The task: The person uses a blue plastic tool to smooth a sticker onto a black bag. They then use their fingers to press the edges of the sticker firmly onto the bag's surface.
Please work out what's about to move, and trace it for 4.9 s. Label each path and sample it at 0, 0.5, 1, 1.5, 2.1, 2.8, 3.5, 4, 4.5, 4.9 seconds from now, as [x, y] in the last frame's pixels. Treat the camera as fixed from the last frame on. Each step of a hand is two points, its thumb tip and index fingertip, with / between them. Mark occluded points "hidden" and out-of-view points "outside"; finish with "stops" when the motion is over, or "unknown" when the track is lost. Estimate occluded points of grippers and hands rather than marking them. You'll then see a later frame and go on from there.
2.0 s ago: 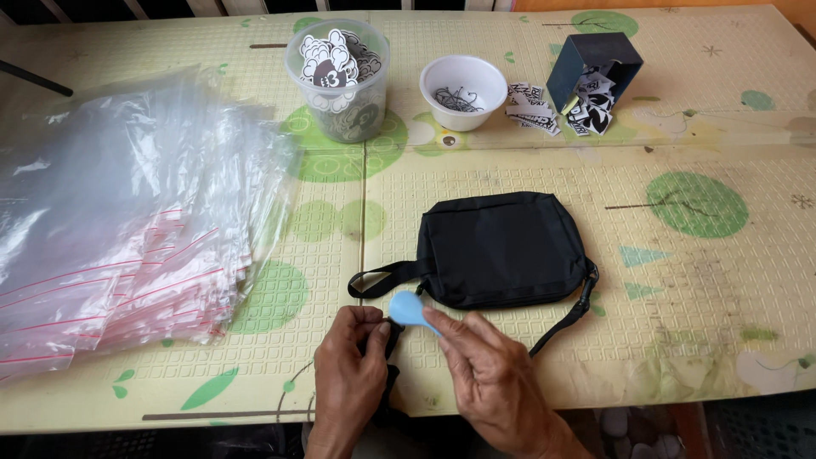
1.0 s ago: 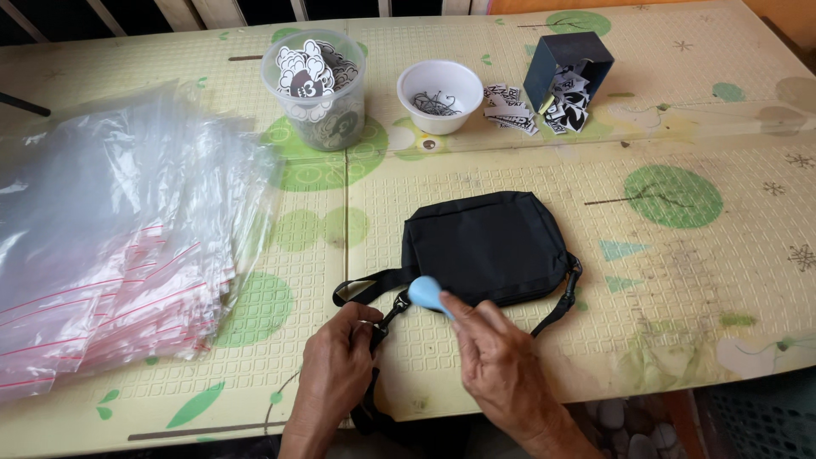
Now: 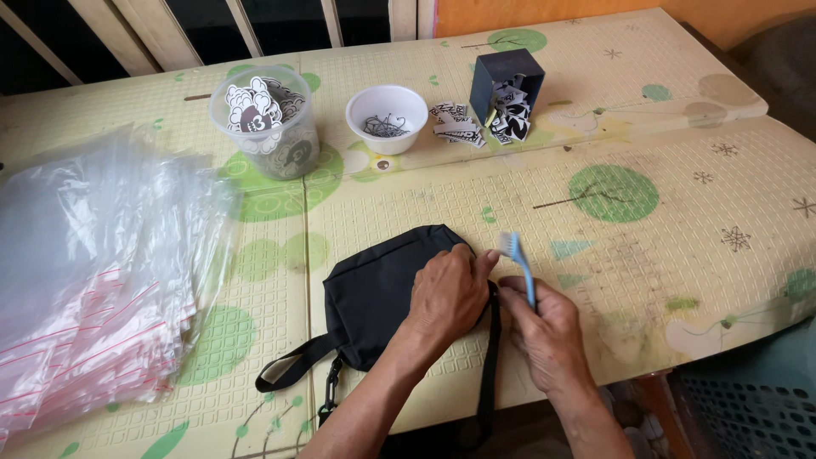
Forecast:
black sling bag with white patch: [398, 293] [448, 289] [439, 267] [439, 252] [422, 269] [422, 276] [421, 274] stops
light blue plastic brush: [523, 265] [605, 281] [570, 263] [555, 252] [547, 241] [379, 226] [402, 270] [382, 237] [485, 205] [487, 220]
left hand: [493, 252]/[469, 278] [522, 269]/[514, 265] [360, 245]/[361, 243] [362, 257]/[364, 225] [366, 269]/[337, 235] [388, 330]/[346, 297] [387, 328]/[351, 290] [399, 322]/[367, 283] stops
right hand: [502, 290]/[497, 285] [590, 299]/[571, 296] [563, 276]/[544, 267] [548, 268]/[536, 275] [540, 263]/[558, 269] [388, 241]/[377, 224] [414, 272]/[399, 264] [397, 250]/[381, 226] [506, 220]/[487, 195] [512, 229]/[489, 210]

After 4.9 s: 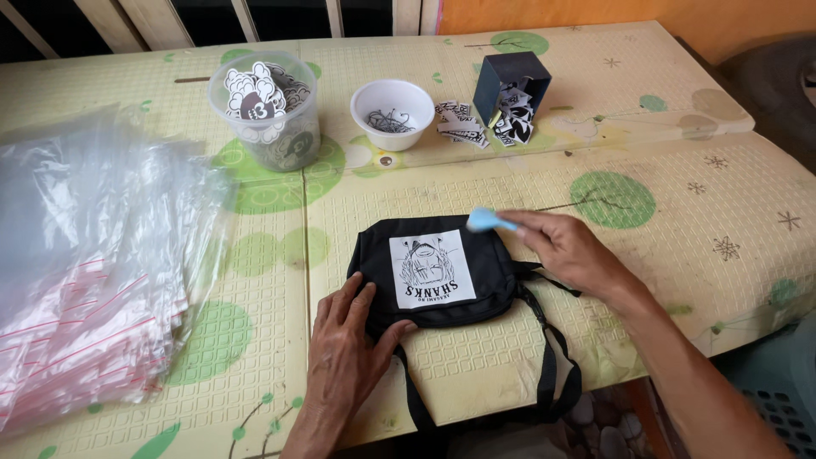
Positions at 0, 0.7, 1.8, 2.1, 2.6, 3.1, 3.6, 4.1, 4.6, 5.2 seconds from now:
light blue plastic brush: [495, 223] [486, 306] [445, 325] [423, 230] [411, 269] [416, 317] [565, 302] [469, 331] [451, 311] [517, 306]
left hand: [410, 324]/[372, 284] [412, 321]/[372, 282] [408, 324]/[368, 282] [409, 325]/[367, 283] [409, 323]/[367, 281] [402, 325]/[370, 281] [390, 316]/[381, 294] [386, 278]/[369, 294] stops
right hand: [520, 233]/[497, 213] [519, 306]/[482, 294] [468, 319]/[434, 319] [440, 241]/[419, 222] [425, 272]/[401, 261] [435, 329]/[414, 306] [581, 335]/[573, 294] [486, 365]/[480, 327] [461, 344]/[455, 298] [528, 332]/[526, 299]

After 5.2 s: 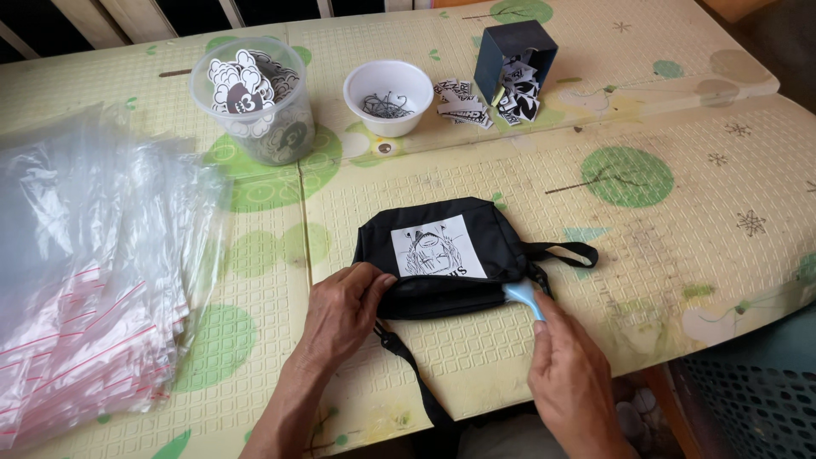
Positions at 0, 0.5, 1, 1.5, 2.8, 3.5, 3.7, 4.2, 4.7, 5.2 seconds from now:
light blue plastic brush: [528, 300] [398, 313] [434, 300] [583, 282] [569, 232] [481, 193] [502, 211] [509, 225] [608, 195] [628, 211]
left hand: [387, 277]/[379, 290] [384, 273]/[373, 289] [385, 274]/[379, 286] [414, 281]/[390, 295] [468, 275]/[449, 236] [480, 236]/[489, 227] [473, 239]/[488, 228] [479, 245]/[488, 219] [488, 268]/[486, 238] [457, 315]/[467, 287]
right hand: [540, 327]/[537, 292] [399, 336]/[399, 302] [458, 329]/[442, 294] [605, 313]/[594, 275] [595, 248]/[570, 227] [500, 200]/[480, 182] [524, 221]/[500, 203] [541, 241]/[517, 227] [619, 214]/[617, 187] [612, 243]/[630, 214]

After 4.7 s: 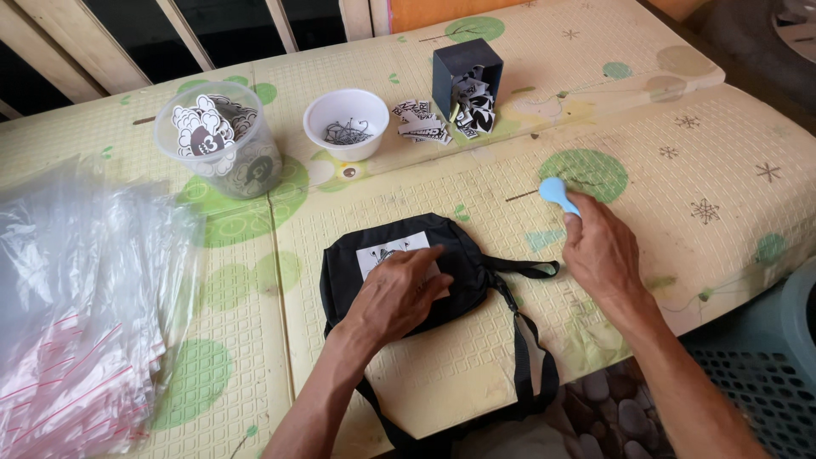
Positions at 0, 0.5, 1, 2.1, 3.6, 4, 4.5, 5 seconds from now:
light blue plastic brush: [562, 199] [579, 213] stops
left hand: [446, 280]/[443, 252] [421, 328]/[429, 301] [404, 300]/[405, 301] [401, 266]/[410, 283] [424, 288]/[414, 292] [414, 285]/[416, 284] [416, 284]/[419, 279] [424, 287]/[420, 284]
right hand: [571, 217]/[567, 191] [564, 246]/[577, 216] [378, 347]/[379, 353] [348, 346]/[333, 337] [484, 327]/[496, 322] [437, 305]/[435, 288] [501, 281]/[506, 270] [472, 271]/[478, 265]

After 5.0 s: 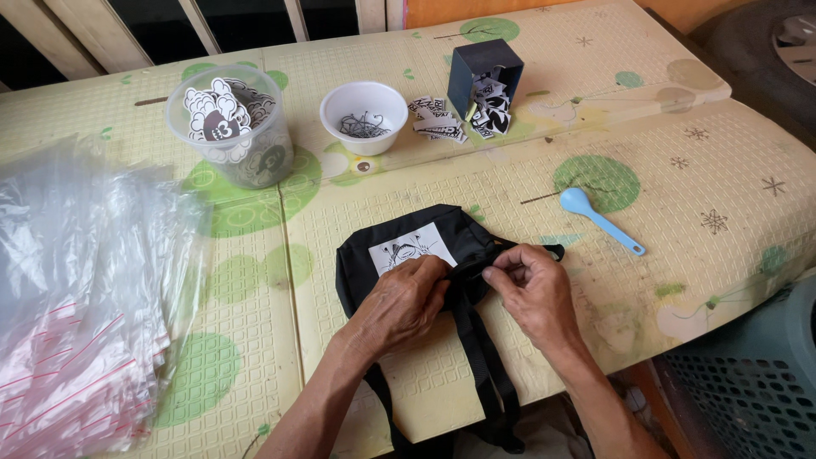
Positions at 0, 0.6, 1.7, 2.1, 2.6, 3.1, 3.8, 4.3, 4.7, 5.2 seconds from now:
left hand: [444, 286]/[440, 283] [449, 293]/[447, 288] [444, 278]/[442, 275] [449, 292]/[493, 267] [469, 308]/[486, 280] [469, 309]/[483, 263] [406, 396]/[380, 370] [469, 441]/[479, 450] outside [448, 306]/[439, 302]
right hand: [489, 271]/[495, 266] [494, 293]/[511, 296] [485, 270]/[505, 243] [489, 289]/[491, 281] [485, 367]/[497, 367] [480, 271]/[479, 255] [473, 292]/[468, 264] [472, 291]/[470, 265] [470, 287]/[466, 263] [485, 288]/[508, 281]

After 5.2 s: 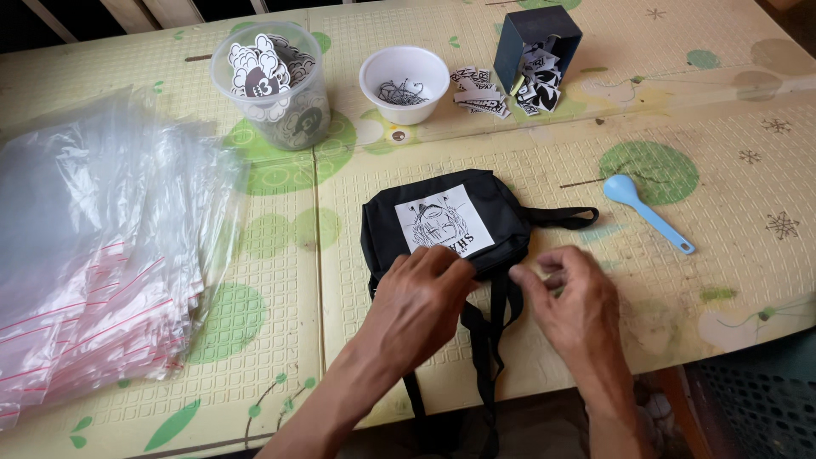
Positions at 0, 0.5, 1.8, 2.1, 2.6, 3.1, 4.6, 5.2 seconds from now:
left hand: [474, 282]/[465, 277] [479, 260]/[471, 257] [479, 263]/[471, 265] [477, 261]/[473, 263] [482, 263]/[480, 267] [484, 256]/[479, 255] [496, 256]/[489, 251] [490, 260]/[480, 259]
right hand: [515, 270]/[540, 265] [509, 259]/[522, 266] [510, 252]/[501, 258] [483, 296]/[494, 262] [488, 231]/[531, 192] [513, 291]/[520, 282] [518, 264]/[546, 209] [519, 271]/[534, 262]

